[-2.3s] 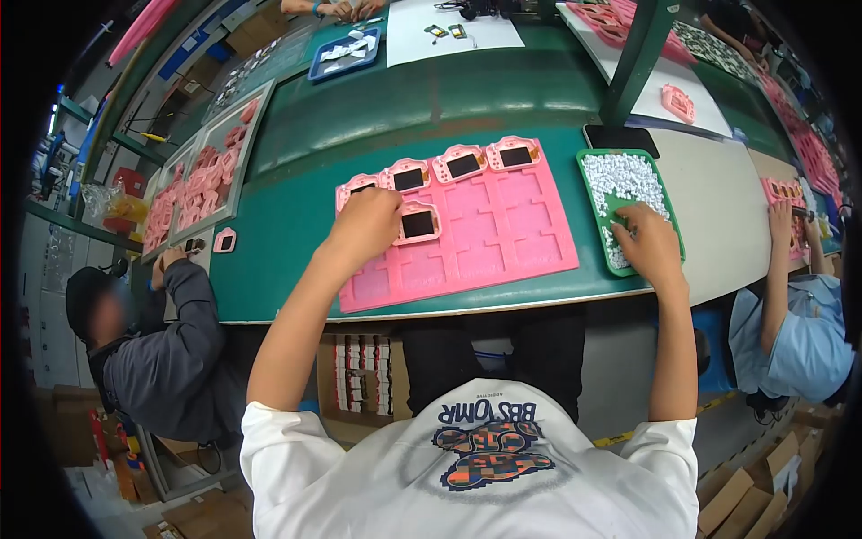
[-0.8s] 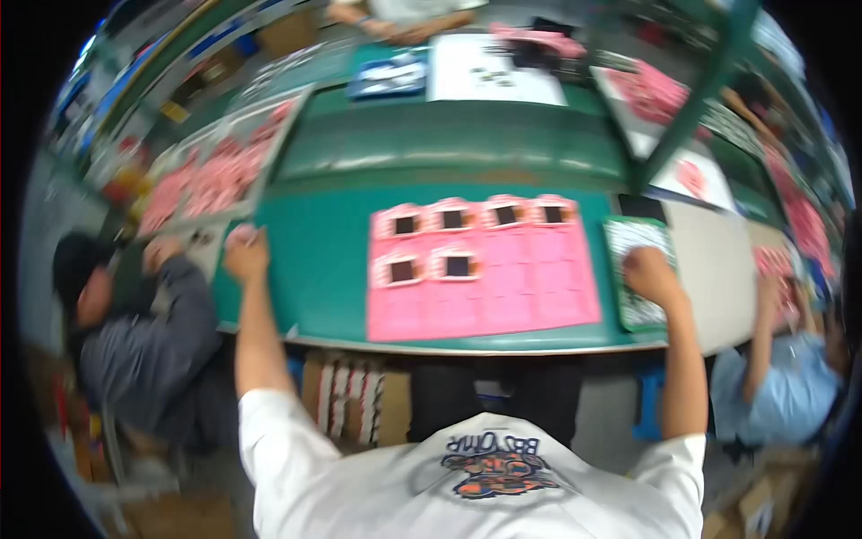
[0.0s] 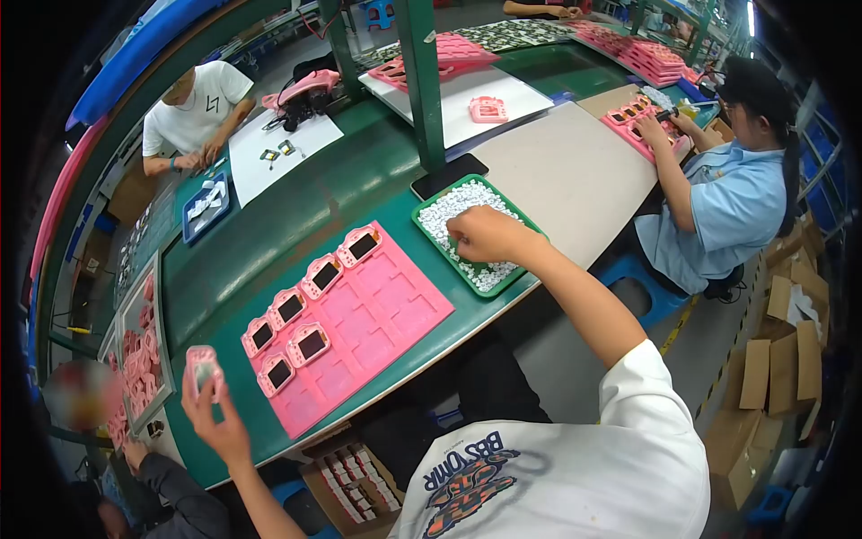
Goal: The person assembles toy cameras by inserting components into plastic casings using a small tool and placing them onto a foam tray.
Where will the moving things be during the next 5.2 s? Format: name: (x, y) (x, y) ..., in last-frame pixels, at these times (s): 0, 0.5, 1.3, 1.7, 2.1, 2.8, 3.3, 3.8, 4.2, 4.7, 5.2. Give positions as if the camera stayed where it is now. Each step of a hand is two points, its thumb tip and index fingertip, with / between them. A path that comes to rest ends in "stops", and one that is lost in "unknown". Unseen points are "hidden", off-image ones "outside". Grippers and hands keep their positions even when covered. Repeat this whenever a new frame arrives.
pink toy camera casing: (203, 372) (347, 344) (358, 354) (366, 414) (376, 417) (400, 412) (404, 418) (360, 375) (346, 309) stops
thin metal hand tool: hidden hidden hidden (446, 305) (426, 403) (455, 416) (453, 415) hidden hidden hidden hidden
left hand: (223, 390)/(215, 379) (351, 358)/(355, 356) (383, 391)/(345, 351) (392, 395)/(379, 353) (412, 411)/(423, 381) (430, 419)/(447, 388) (432, 417)/(450, 392) (350, 390)/(357, 381) (322, 318)/(316, 324) (325, 309)/(319, 310) (203, 401)/(186, 401)
right hand: (469, 243)/(466, 241) (425, 316)/(425, 309) (424, 340)/(406, 335) (433, 406)/(426, 399) (550, 455)/(548, 422) (571, 524)/(572, 455) (571, 492)/(564, 444) (484, 282)/(492, 282) (491, 257)/(487, 249) (479, 252)/(475, 248) (464, 252)/(464, 254)

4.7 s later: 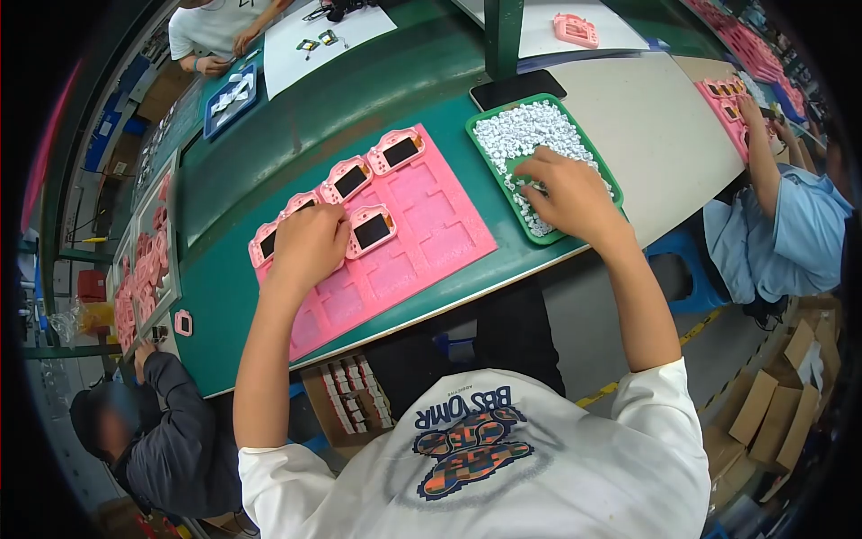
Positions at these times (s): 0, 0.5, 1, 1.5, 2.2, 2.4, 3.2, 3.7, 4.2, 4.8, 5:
pink toy camera casing: (183, 322) (183, 322) (181, 313) (229, 294) (340, 283) (342, 281) (362, 373) (389, 423) (423, 357) (416, 197) (418, 194)
thin metal hand tool: hidden hidden hidden hidden hidden hidden (411, 393) (466, 438) (501, 382) (634, 195) (626, 179)
left hand: (342, 224)/(336, 223) (203, 312)/(186, 312) (192, 313)/(189, 319) (239, 308)/(218, 303) (329, 309)/(318, 305) (331, 307)/(319, 302) (396, 374)/(397, 331) (436, 415)/(458, 380) (436, 358)/(448, 323) (384, 195)/(377, 202) (388, 188)/(379, 195)
right hand: (542, 188)/(538, 181) (524, 184)/(523, 186) (468, 242)/(456, 237) (458, 245)/(453, 242) (396, 268)/(386, 266) (398, 275)/(391, 269) (492, 535)/(521, 489) outside/(609, 500) (646, 509)/(634, 431) (569, 174)/(563, 166) (559, 171)/(553, 166)

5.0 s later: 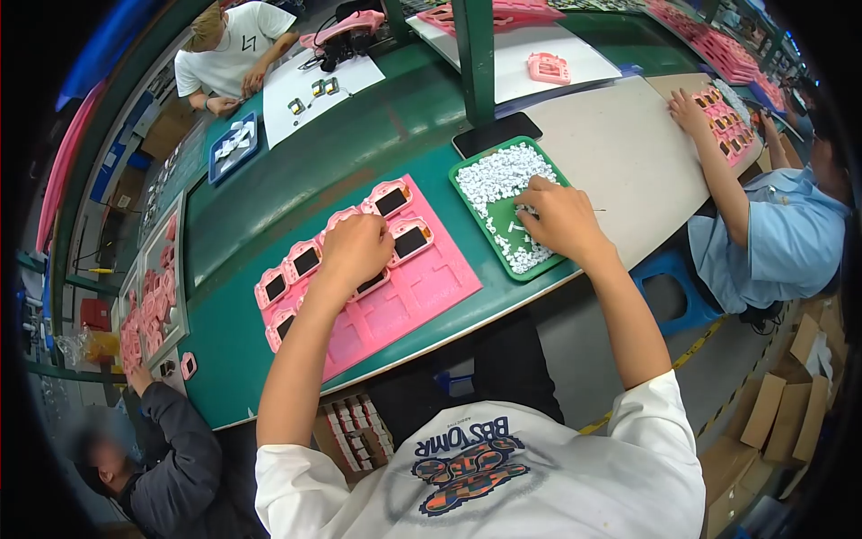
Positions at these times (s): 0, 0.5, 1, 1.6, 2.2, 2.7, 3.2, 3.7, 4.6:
pink toy camera casing: (189, 365) (189, 365) (189, 365) (187, 359) (207, 343) (357, 356) (354, 355) (400, 404) (440, 455)
thin metal hand tool: (599, 210) hidden hidden hidden hidden hidden hidden (446, 363) (479, 452)
left hand: (380, 237)/(372, 243) (378, 243)/(373, 243) (233, 367)/(219, 361) (193, 347)/(189, 357) (225, 349)/(200, 328) (344, 364)/(320, 351) (394, 393)/(330, 329) (415, 403)/(417, 369) (455, 443)/(480, 426)
right hand: (535, 210)/(530, 206) (531, 207)/(527, 206) (528, 205)/(527, 205) (431, 296)/(422, 294) (432, 289)/(429, 286) (399, 358)/(384, 360) (430, 354)/(408, 348) (451, 458)/(449, 469) outside

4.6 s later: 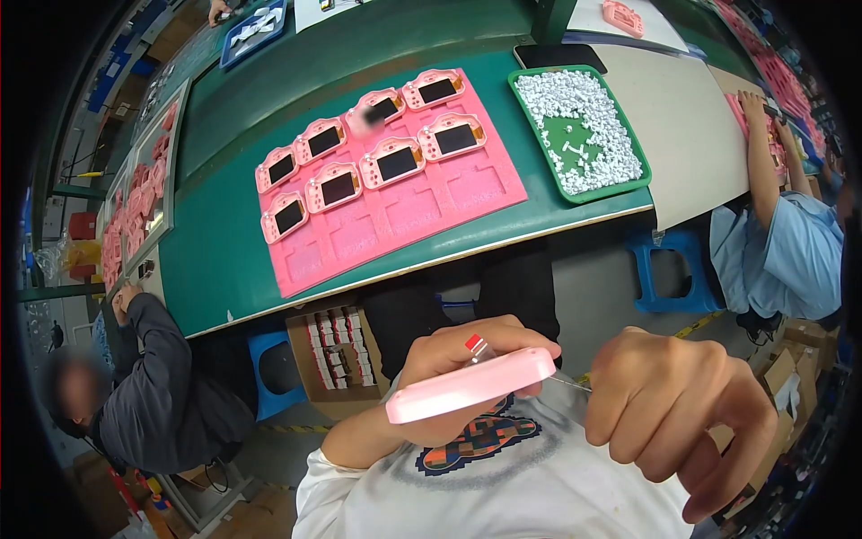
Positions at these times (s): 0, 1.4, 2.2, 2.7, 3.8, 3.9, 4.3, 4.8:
pink toy camera casing: (470, 385) (292, 267) stops
pink toy camera casing: hidden (149, 258) (166, 246) (173, 246) (167, 240) (175, 246) (226, 259) (212, 253)
left hand: (521, 370)/(552, 351) (271, 263)/(272, 262) (184, 231)/(171, 243) (183, 243)/(184, 253) (256, 239)/(194, 210) (281, 237)/(227, 203) (360, 252)/(339, 214) (385, 252)/(373, 217)
right hand: (664, 503)/(693, 504) (569, 157)/(564, 147) (563, 150)/(559, 142) (561, 144)/(558, 138) (564, 136)/(556, 131) (565, 137)/(558, 131) (492, 224)/(491, 216) (480, 218)/(475, 210)

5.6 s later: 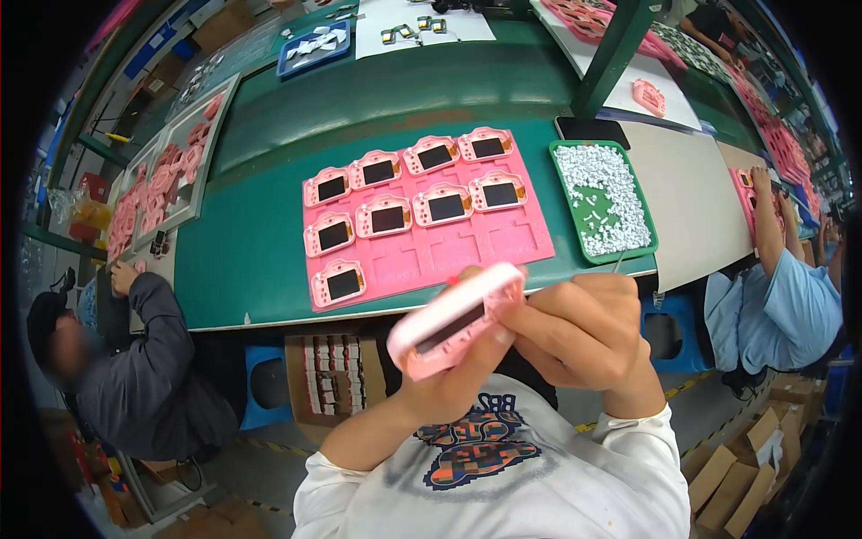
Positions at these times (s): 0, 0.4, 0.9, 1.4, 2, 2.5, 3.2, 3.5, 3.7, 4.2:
pink toy camera casing: (455, 321) (472, 384) (482, 407) (489, 401) (493, 400) (415, 320) (394, 266) stops
thin metal hand tool: (618, 263) (581, 380) (597, 387) (597, 390) (601, 393) hidden hidden hidden hidden hidden
left hand: (502, 346)/(504, 281) (525, 382)/(555, 347) (539, 397)/(572, 355) (547, 398)/(580, 358) (549, 398)/(583, 364) (397, 328)/(414, 303) (371, 259)/(364, 260) (371, 263)/(368, 260) (370, 261)/(368, 260) (369, 277)/(373, 270)
right hand: (513, 322)/(517, 325) (717, 470)/(694, 446) (742, 445)/(699, 425) (712, 469)/(698, 439) (725, 484)/(695, 446) (632, 281)/(640, 297) (599, 227)/(600, 216) (593, 213)/(591, 207) stops

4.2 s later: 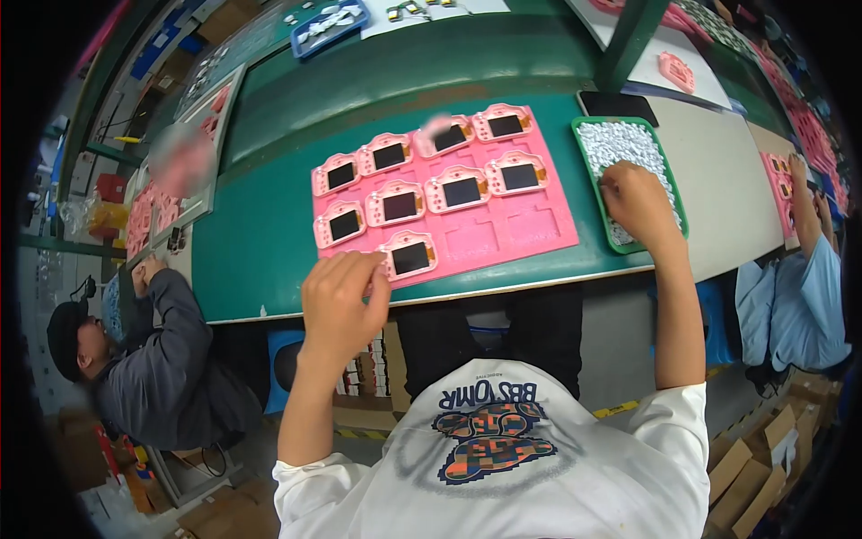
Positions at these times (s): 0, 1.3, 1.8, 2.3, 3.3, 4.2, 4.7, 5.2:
pink toy camera casing: hidden (199, 242) (208, 229) (390, 248) (447, 354) (490, 392) (485, 339) (475, 233)
left hand: (376, 272)/(381, 265) (225, 233)/(203, 245) (223, 231)/(212, 233) (371, 269)/(369, 259) (505, 372)/(497, 289) (535, 384)/(567, 354) (481, 347)/(502, 320) (442, 236)/(433, 240)
right hand: (617, 191)/(612, 187) (619, 192)/(616, 188) (619, 192)/(618, 187) (508, 255)/(496, 249) (509, 340)/(500, 335) (729, 503)/(690, 453) (712, 370)/(686, 376) (643, 209)/(639, 197)

